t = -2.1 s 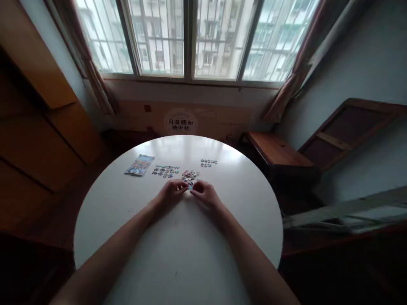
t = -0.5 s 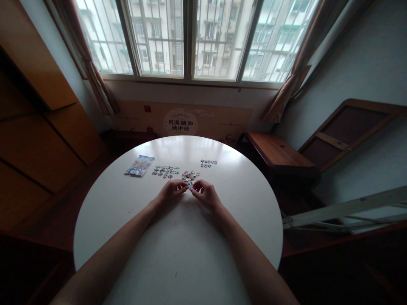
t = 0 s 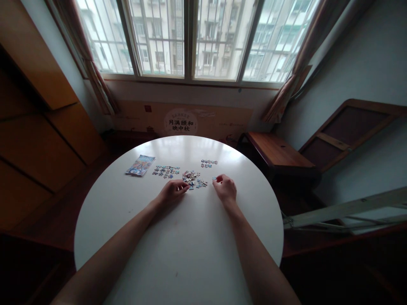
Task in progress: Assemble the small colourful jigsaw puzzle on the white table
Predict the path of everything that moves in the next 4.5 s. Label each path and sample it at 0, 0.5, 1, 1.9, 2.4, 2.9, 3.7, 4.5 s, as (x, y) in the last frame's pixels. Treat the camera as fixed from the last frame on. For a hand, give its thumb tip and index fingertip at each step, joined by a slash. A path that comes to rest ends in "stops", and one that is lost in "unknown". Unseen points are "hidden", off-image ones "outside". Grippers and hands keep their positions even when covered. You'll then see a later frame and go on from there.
small blue jigsaw piece: (214, 180) (215, 180) hidden hidden hidden hidden (214, 166) (214, 166)
right hand: (215, 180)/(216, 181) (216, 182)/(216, 182) (211, 177)/(214, 173) (212, 172)/(212, 170) (213, 172)/(214, 165) (212, 173)/(213, 166) (215, 171)/(213, 166) (203, 183)/(204, 178)

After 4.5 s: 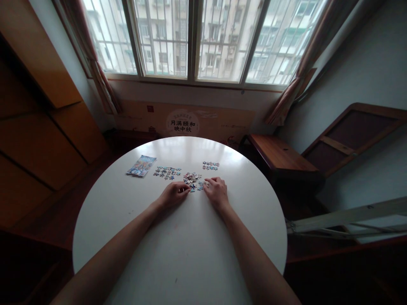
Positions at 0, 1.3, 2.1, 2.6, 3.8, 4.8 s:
small multicoloured jigsaw piece: (207, 184) (210, 178) (192, 188) stops
right hand: (205, 185)/(205, 180) (211, 177)/(209, 178) (195, 188)/(191, 188) (194, 188)/(191, 189) (196, 189)/(194, 190) (195, 189)/(194, 190)

